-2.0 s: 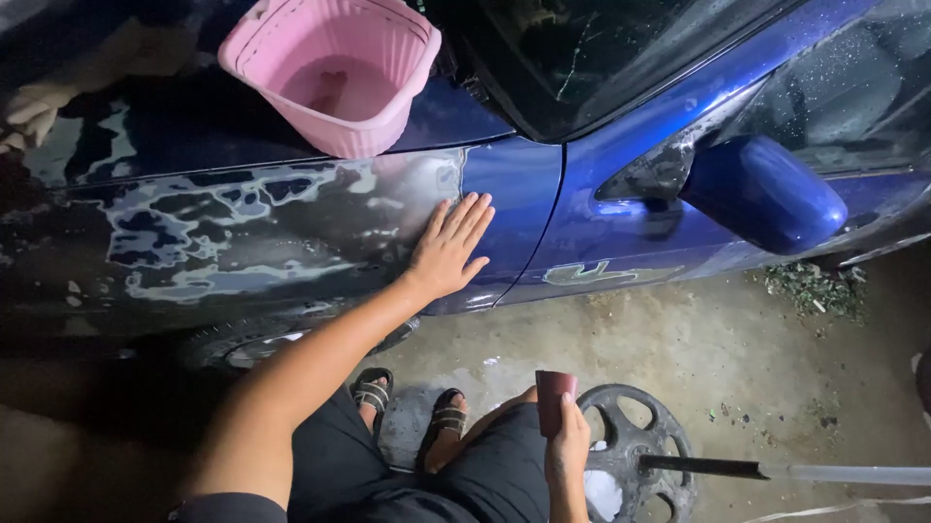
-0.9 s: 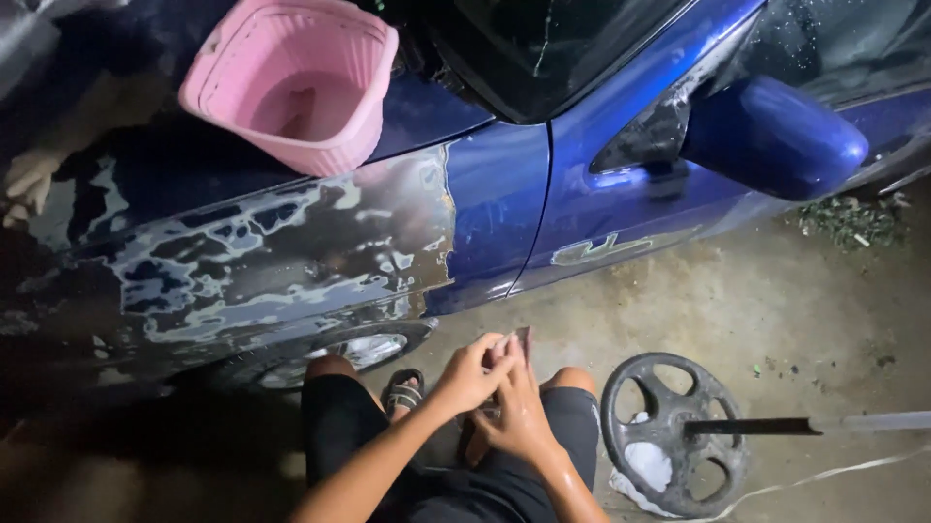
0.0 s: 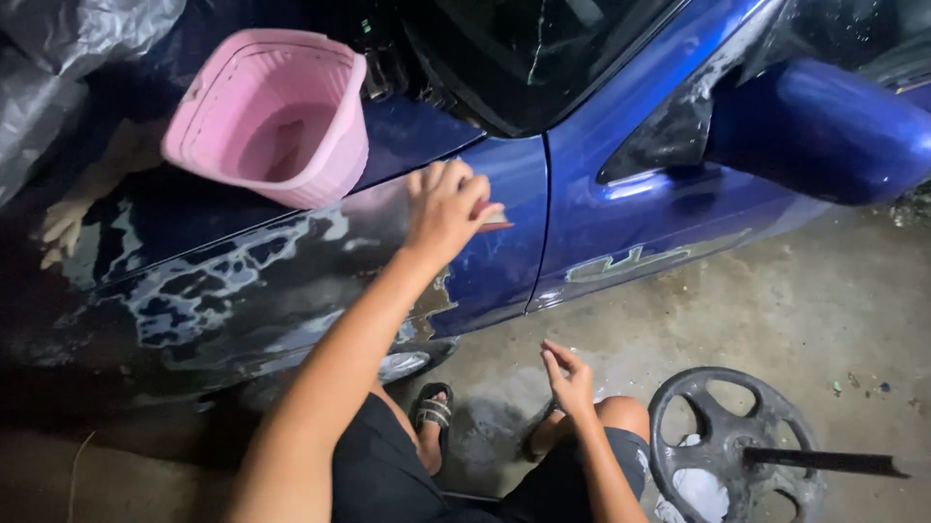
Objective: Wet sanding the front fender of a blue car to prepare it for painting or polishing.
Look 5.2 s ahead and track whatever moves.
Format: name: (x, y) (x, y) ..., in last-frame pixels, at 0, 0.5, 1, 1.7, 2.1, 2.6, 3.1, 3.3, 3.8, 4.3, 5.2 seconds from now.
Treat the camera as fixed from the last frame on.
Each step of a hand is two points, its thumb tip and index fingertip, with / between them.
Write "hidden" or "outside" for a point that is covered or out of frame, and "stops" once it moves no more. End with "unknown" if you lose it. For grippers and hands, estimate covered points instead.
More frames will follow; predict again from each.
folded reddish-brown sandpaper: (489, 216) (456, 237) (505, 209) (454, 234) (503, 221) (504, 213) (447, 245) (515, 196) (476, 227) (443, 242) (435, 244)
left hand: (499, 207)/(475, 201) (462, 230)/(439, 219) (511, 201)/(487, 196) (464, 226)/(438, 220) (508, 211)/(483, 208) (509, 204)/(483, 201) (458, 227)/(431, 228) (514, 188)/(490, 186) (487, 215)/(459, 213) (451, 234)/(422, 229) (445, 234)/(419, 233)
right hand: (547, 352)/(543, 339) (540, 352)/(537, 348) (608, 66)/(638, 18) (633, 84)/(645, 43) (564, 273)/(595, 247) (529, 395)/(532, 393) (541, 405)/(543, 413) (524, 401)/(526, 401) (511, 405)/(511, 410) stops

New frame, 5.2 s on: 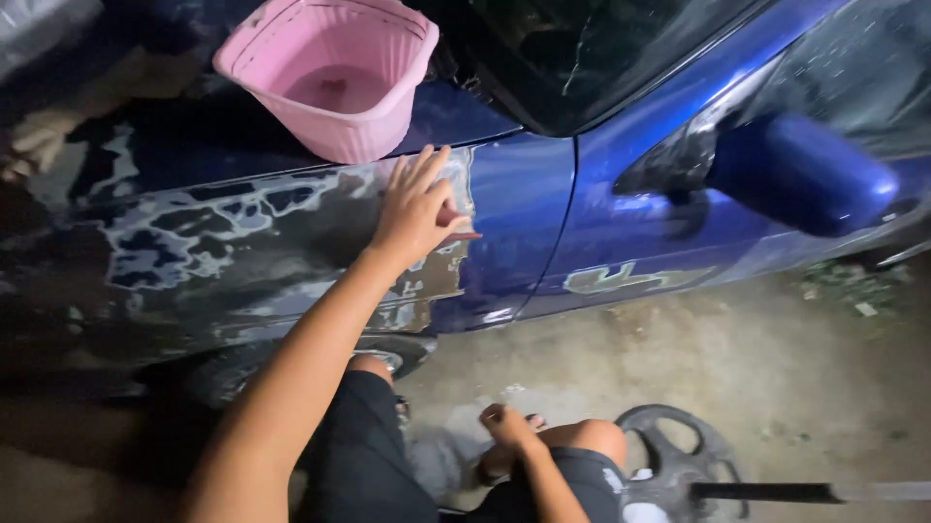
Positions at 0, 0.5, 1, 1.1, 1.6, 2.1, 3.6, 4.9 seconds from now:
folded reddish-brown sandpaper: (457, 227) (548, 197) (467, 216) (473, 218) (571, 195) (474, 218) (500, 202) (487, 213)
left hand: (467, 219)/(444, 212) (558, 186)/(535, 175) (481, 210)/(456, 202) (485, 210)/(461, 203) (579, 187)/(564, 169) (484, 210)/(466, 194) (508, 196)/(501, 128) (499, 208)/(503, 148)
right hand: (481, 418)/(480, 421) (512, 369)/(508, 376) (507, 404)/(505, 410) (505, 399)/(503, 406) (490, 401)/(492, 407) (506, 393)/(500, 395) (612, 124)/(613, 99) (623, 122)/(615, 104)

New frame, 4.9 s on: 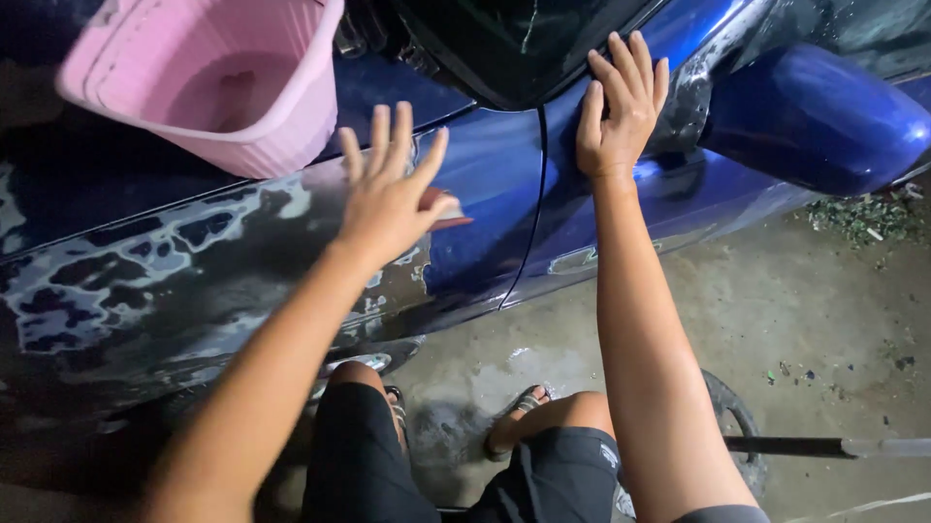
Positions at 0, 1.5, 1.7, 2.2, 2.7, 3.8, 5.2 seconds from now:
folded reddish-brown sandpaper: (445, 212) (533, 203) (545, 183) (549, 173) (539, 164) (417, 216) (466, 204)
left hand: (459, 203)/(453, 132) (536, 195)/(544, 122) (544, 177)/(554, 114) (547, 170)/(568, 113) (541, 167)/(556, 90) (434, 204)/(434, 137) (482, 196)/(490, 138)

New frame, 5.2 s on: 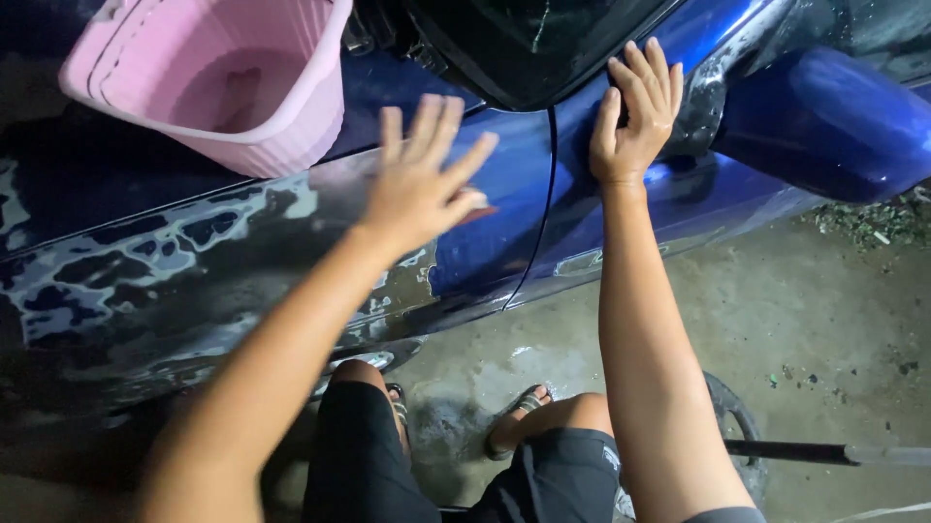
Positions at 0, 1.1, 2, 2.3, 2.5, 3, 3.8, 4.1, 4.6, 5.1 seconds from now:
folded reddish-brown sandpaper: (470, 205) (455, 224) (539, 199) (524, 203) (441, 203) (493, 213) (447, 202) (562, 156) (468, 187) (439, 206)
left hand: (486, 196)/(495, 138) (474, 205)/(476, 147) (544, 180)/(554, 124) (532, 188)/(539, 131) (449, 180)/(439, 122) (500, 194)/(502, 137) (461, 188)/(450, 123) (564, 142)/(566, 76) (479, 172)/(472, 112) (454, 195)/(436, 131)

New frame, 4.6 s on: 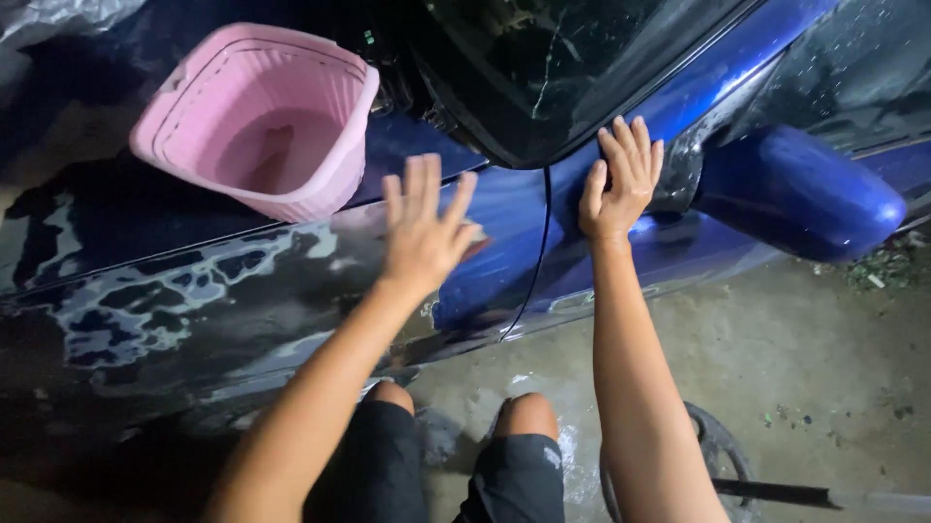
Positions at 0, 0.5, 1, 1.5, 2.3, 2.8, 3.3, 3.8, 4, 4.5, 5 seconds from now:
folded reddish-brown sandpaper: (470, 240) (444, 255) (538, 235) (528, 245) (559, 221) (515, 213) (441, 230) (539, 186) (443, 230) (555, 168) (463, 237)
left hand: (481, 226)/(476, 177) (457, 245)/(444, 191) (540, 224)/(537, 173) (535, 232)/(530, 183) (563, 208)/(565, 157) (521, 189)/(516, 133) (451, 218)/(456, 163) (537, 177)/(548, 129) (449, 217)/(459, 168) (547, 156)/(546, 104) (465, 216)/(470, 166)

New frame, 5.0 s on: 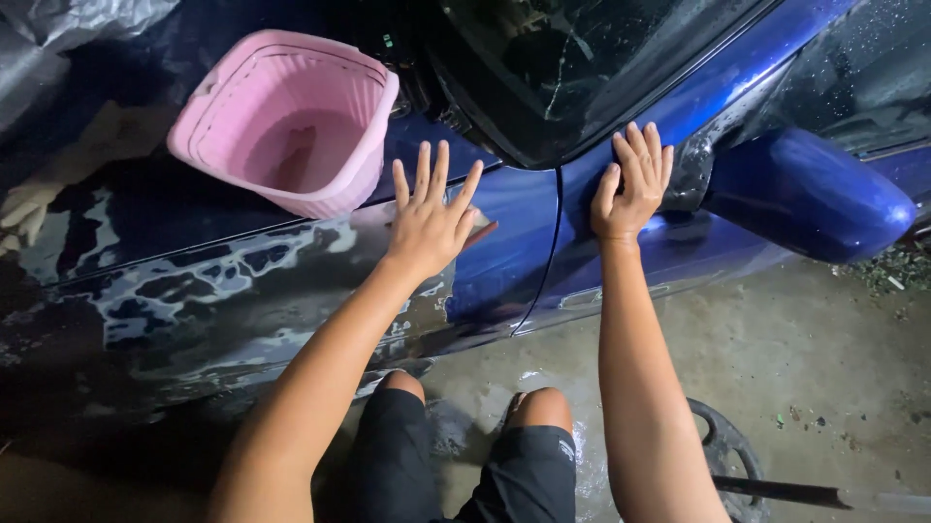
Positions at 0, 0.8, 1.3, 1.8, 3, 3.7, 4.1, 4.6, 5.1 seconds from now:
folded reddish-brown sandpaper: (477, 228) (447, 245) (578, 174) (477, 219) (572, 169) (586, 167) (458, 228) (539, 185) (579, 161)
left hand: (480, 207)/(485, 159) (456, 226)/(459, 175) (583, 162)/(589, 110) (480, 205)/(484, 154) (563, 158)/(567, 101) (585, 156)/(588, 99) (469, 210)/(472, 159) (552, 177)/(543, 114) (585, 158)/(573, 95)

